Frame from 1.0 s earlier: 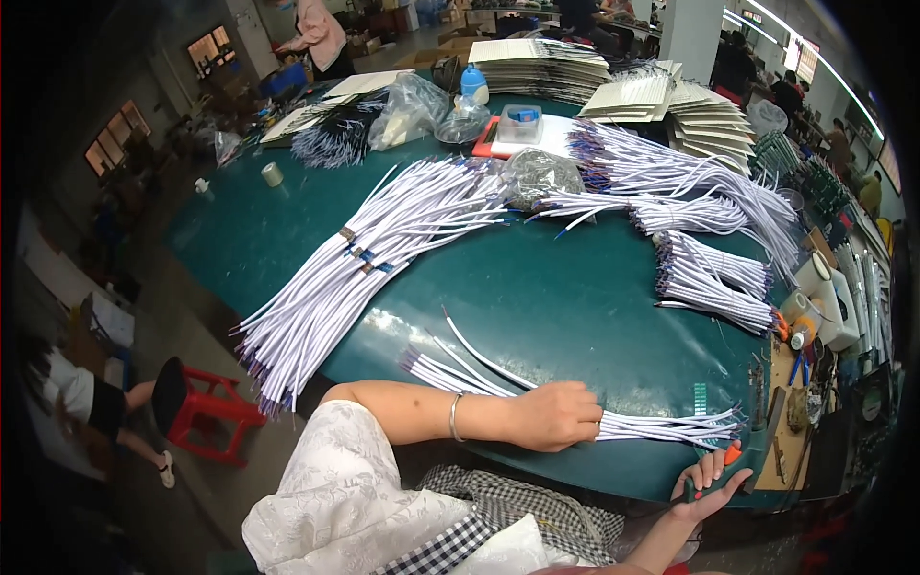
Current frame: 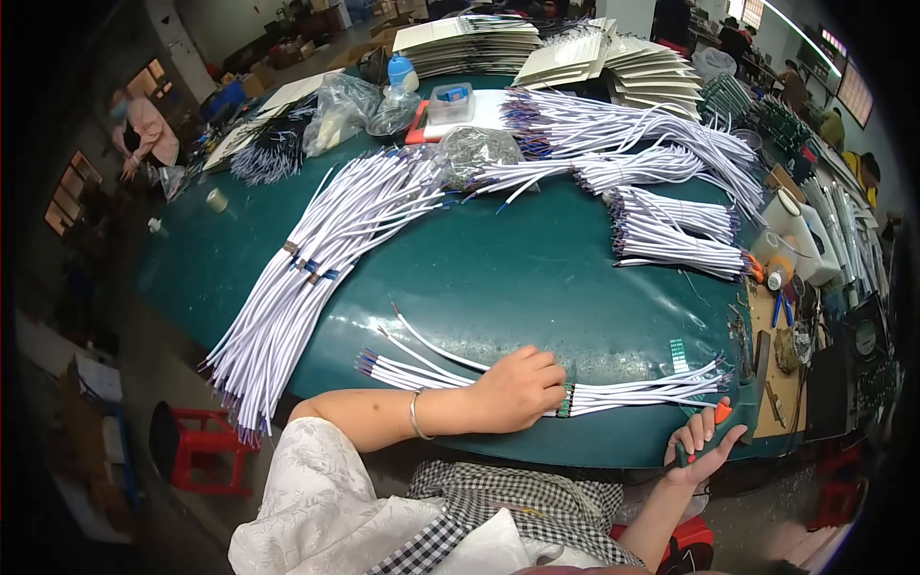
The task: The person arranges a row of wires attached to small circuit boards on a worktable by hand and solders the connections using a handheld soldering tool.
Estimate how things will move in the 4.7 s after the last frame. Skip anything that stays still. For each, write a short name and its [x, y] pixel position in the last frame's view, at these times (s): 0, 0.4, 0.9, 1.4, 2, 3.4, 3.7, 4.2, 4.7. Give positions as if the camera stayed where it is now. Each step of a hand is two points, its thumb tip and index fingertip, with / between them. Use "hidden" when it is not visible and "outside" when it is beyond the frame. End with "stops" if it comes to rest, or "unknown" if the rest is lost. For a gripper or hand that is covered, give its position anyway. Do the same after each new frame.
green soldering gun: [723, 410] [724, 408] [726, 407] [735, 402] [675, 472] [652, 470] stops
left hand: [554, 405]/[551, 398] [552, 403]/[557, 393] [546, 401]/[550, 395] [549, 395]/[545, 389] [543, 394]/[535, 384] [545, 386]/[560, 383] [539, 388]/[560, 386] [548, 385]/[560, 380] [549, 385]/[561, 383]
right hand: [744, 424]/[726, 394] [745, 423]/[727, 393] [745, 423]/[727, 394] [746, 431]/[724, 395] [665, 513]/[655, 471] [621, 511]/[631, 472] [611, 516]/[628, 477] stops

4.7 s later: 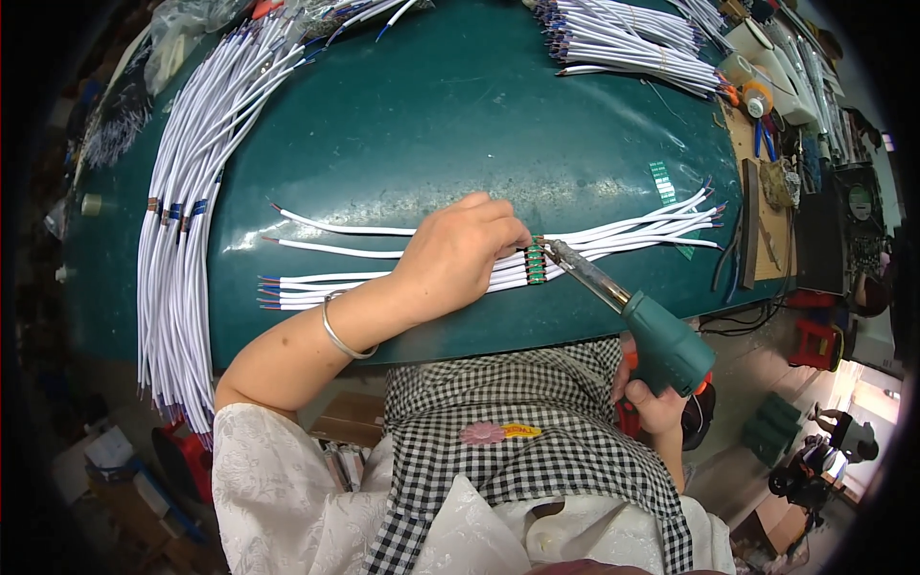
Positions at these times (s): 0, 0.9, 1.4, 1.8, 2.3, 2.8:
green soldering gun: [654, 332] [652, 339] [646, 341] [652, 332] [655, 327] [681, 324]
right hand: [622, 389]/[631, 340] [614, 387]/[625, 367] [608, 386]/[620, 366] [617, 384]/[626, 357] [627, 384]/[634, 345] [656, 386]/[654, 328]

